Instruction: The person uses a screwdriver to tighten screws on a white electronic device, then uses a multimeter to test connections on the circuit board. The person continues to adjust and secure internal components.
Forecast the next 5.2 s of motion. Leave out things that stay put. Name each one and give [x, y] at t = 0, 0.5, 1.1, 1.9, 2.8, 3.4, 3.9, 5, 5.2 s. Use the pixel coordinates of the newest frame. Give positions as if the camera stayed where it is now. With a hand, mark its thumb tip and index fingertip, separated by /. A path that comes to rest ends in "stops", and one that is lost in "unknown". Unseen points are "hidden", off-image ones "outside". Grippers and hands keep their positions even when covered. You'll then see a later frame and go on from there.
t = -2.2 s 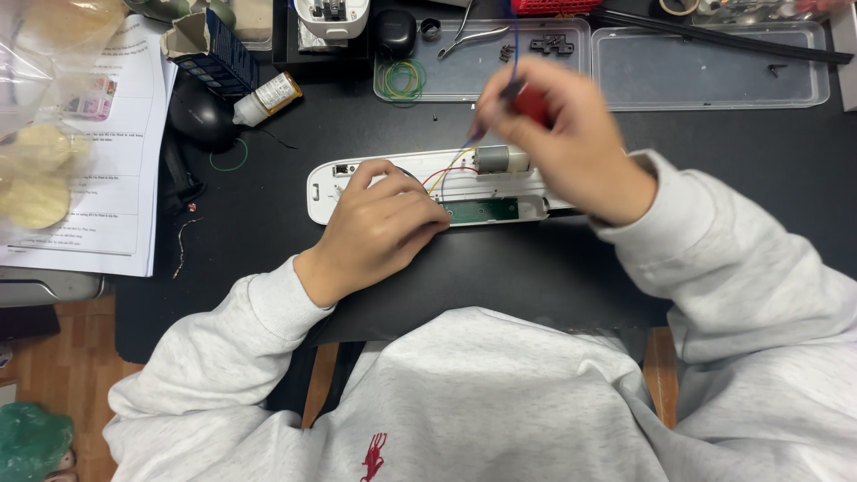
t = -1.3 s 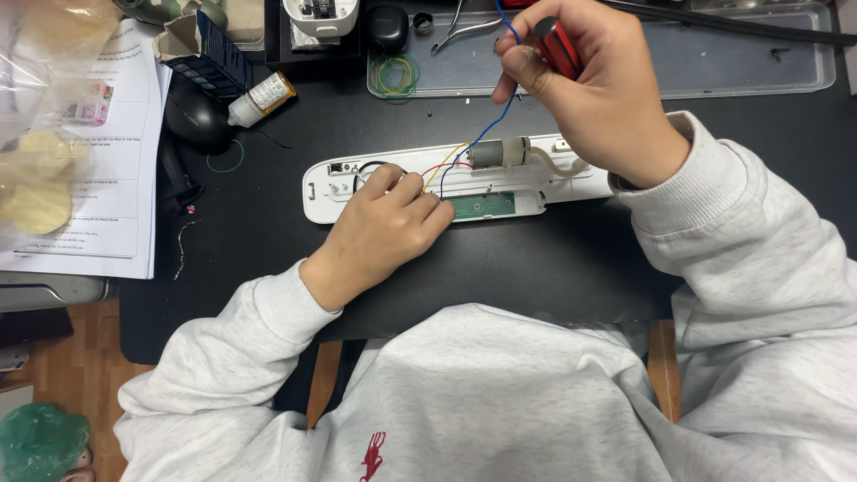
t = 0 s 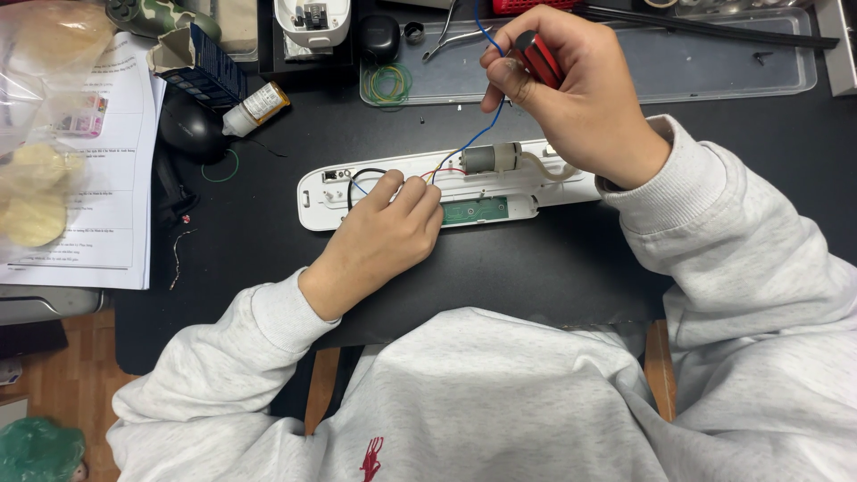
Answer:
red and black screwdriver: [541, 62] [542, 60] [541, 63] [537, 67] [538, 66] [535, 70] [539, 67] [633, 17] [628, 19]
blue wire: [495, 120] [494, 119] [495, 123] [494, 125] [495, 126] [493, 128] [495, 128] [522, 110] [523, 115]
left hand: [423, 198]/[416, 219] [423, 197]/[421, 226] [415, 193]/[418, 229] [416, 195]/[419, 230] [418, 196]/[419, 229] [421, 197]/[421, 231] [416, 207]/[421, 233] [414, 241]/[407, 161] [405, 238]/[409, 164]
right hand: [484, 65]/[497, 60] [487, 64]/[499, 60] [486, 69]/[495, 63] [485, 72]/[495, 66] [485, 73]/[494, 67] [481, 75]/[491, 71] [486, 73]/[496, 66] outside/[563, 10] outside/[567, 20]

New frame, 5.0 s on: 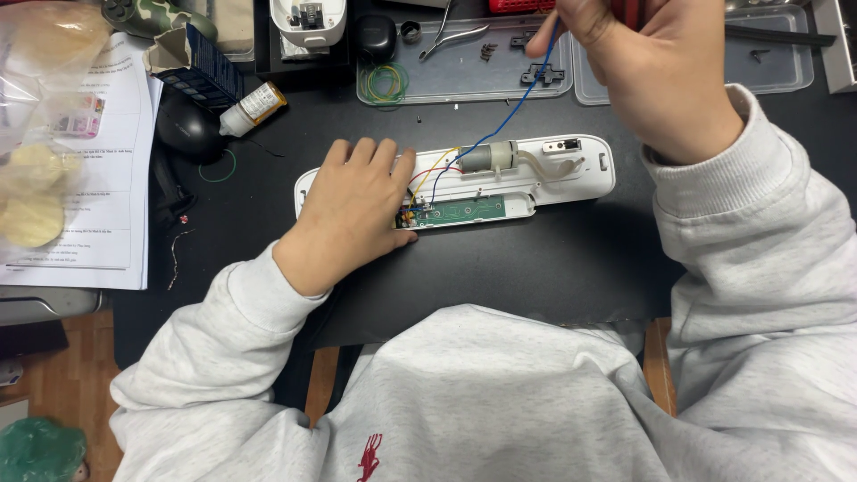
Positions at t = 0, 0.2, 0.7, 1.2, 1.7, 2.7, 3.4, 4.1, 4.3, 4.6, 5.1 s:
white electronic device: [454, 185] [453, 184] [408, 225] stops
red and black screwdriver: [627, 13] [621, 16] [564, 75] [529, 125] [544, 109] [539, 115] [525, 149] [509, 192] [508, 197] [505, 202] [514, 188]
blue wire: [517, 107] [518, 112] [486, 156] [468, 152] [467, 136] [462, 139] [477, 193] [488, 229] stops
left hand: [412, 239]/[404, 159] [403, 236]/[406, 162] [372, 270]/[391, 164] [476, 174]/[456, 169] [482, 152]/[460, 157] [455, 137]/[449, 146] [475, 212]/[450, 207] [466, 236]/[472, 228] [465, 235]/[473, 224] [465, 233]/[472, 224] [469, 224]/[471, 216]
right hand: outside/[557, 7] outside/[560, 17] [497, 91]/[486, 97] [466, 142]/[452, 137] [470, 127]/[464, 117] [465, 163]/[484, 139] [499, 205]/[500, 188] [496, 238]/[484, 217] [497, 241]/[486, 222] [499, 229]/[488, 221] [509, 210]/[506, 210]

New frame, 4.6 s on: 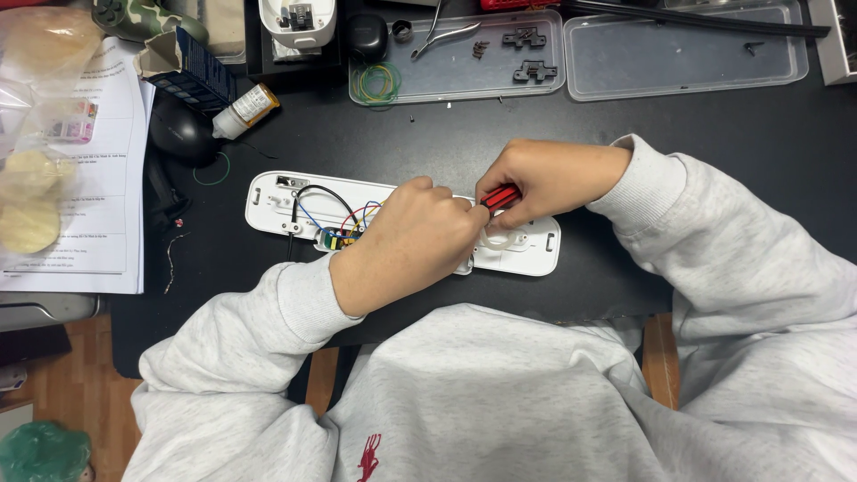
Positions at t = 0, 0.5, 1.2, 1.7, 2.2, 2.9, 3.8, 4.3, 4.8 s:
red and black screwdriver: [502, 198] [512, 185] [520, 164] [519, 169] [519, 171] [520, 171] [482, 131] [423, 129] [464, 132]
small screw: [411, 119] [411, 119] [411, 119] [411, 119] [411, 119] [411, 119] [411, 119] [438, 147] [468, 177]
left hand: [463, 231]/[470, 221] [467, 221]/[469, 213] [490, 198]/[490, 185] [487, 202]/[489, 199] [488, 206]/[486, 209] [491, 208]/[481, 210] [477, 214]/[479, 216] [477, 216]/[478, 219] [484, 214]/[484, 216]
right hand: [497, 226]/[486, 218] [506, 207]/[504, 207] [504, 190]/[509, 196] [503, 195]/[499, 196] [503, 204]/[497, 197] [503, 204]/[496, 199] [469, 118]/[467, 109] [427, 120]/[419, 114] [455, 124]/[450, 117]

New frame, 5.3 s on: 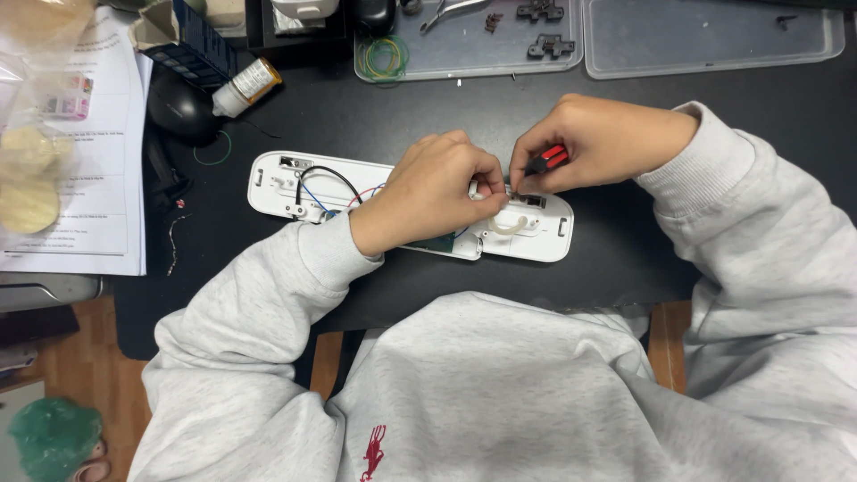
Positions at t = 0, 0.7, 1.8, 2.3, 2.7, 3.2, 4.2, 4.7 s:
red and black screwdriver: [552, 158] [532, 167] [535, 176] [536, 183] [532, 178] [528, 183] stops
small screw: [514, 193] hidden [506, 190] [504, 192] [498, 191] stops
left hand: [499, 196]/[497, 201] [495, 197]/[486, 196] [501, 191]/[488, 192] [497, 194]/[484, 196] [493, 191]/[482, 196] stops
right hand: [528, 192]/[514, 193] [525, 198]/[516, 178] [530, 198]/[528, 178] [522, 198]/[517, 183] [523, 193]/[508, 173] [526, 193]/[500, 170] [527, 198]/[503, 172] [530, 197]/[507, 173]

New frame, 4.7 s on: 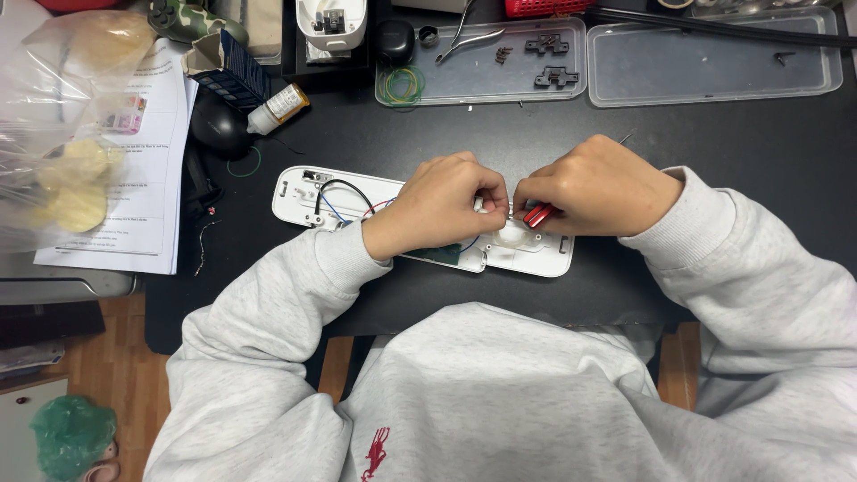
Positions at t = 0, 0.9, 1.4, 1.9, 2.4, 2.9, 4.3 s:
red and black screwdriver: [538, 214] [565, 154] [563, 174] [552, 180] [549, 182] [536, 211] [531, 204]
left hand: [502, 215]/[491, 220] [502, 215]/[494, 220] [503, 215]/[493, 220] [502, 216]/[494, 220] [509, 222]/[512, 215] [510, 219]/[508, 216] [509, 220]/[505, 221]
right hand: [544, 224]/[522, 200] [550, 167]/[537, 143] [549, 198]/[543, 157] [534, 203]/[529, 165] [536, 203]/[515, 159] [516, 231]/[518, 198] [518, 210]/[519, 192]

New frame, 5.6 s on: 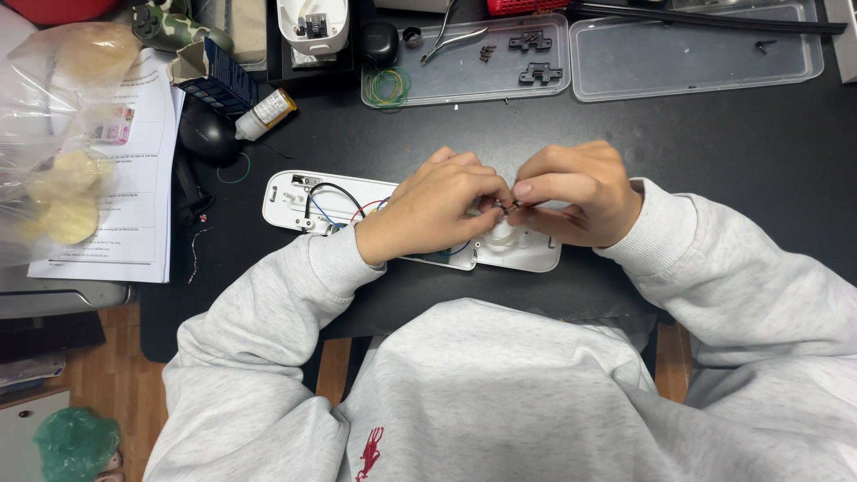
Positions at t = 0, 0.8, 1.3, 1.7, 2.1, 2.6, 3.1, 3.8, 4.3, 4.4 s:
white electronic device: [412, 222] [412, 222] [412, 222] [412, 222] [412, 222] [412, 222] [412, 222] [413, 232] [456, 200] [463, 195]
red and black screwdriver: [522, 199] [528, 193] [521, 192] [525, 190] [521, 194] [521, 199] [524, 200] [358, 191] [405, 236] [404, 239]
left hand: [499, 215]/[500, 214] [499, 216]/[501, 217] [500, 215]/[503, 215] [499, 215]/[504, 214] [501, 215]/[499, 215] [502, 218]/[500, 216] [398, 184]/[395, 170] [319, 259]/[311, 194] [383, 275]/[344, 221] [388, 274]/[350, 219]
right hand: [506, 210]/[516, 192] [506, 199]/[518, 177] [511, 199]/[512, 173] [511, 196]/[516, 174] [516, 199]/[515, 178] [505, 202]/[514, 181] [501, 207]/[515, 180] [374, 197]/[341, 194] [411, 231]/[433, 228] [418, 225]/[434, 232]

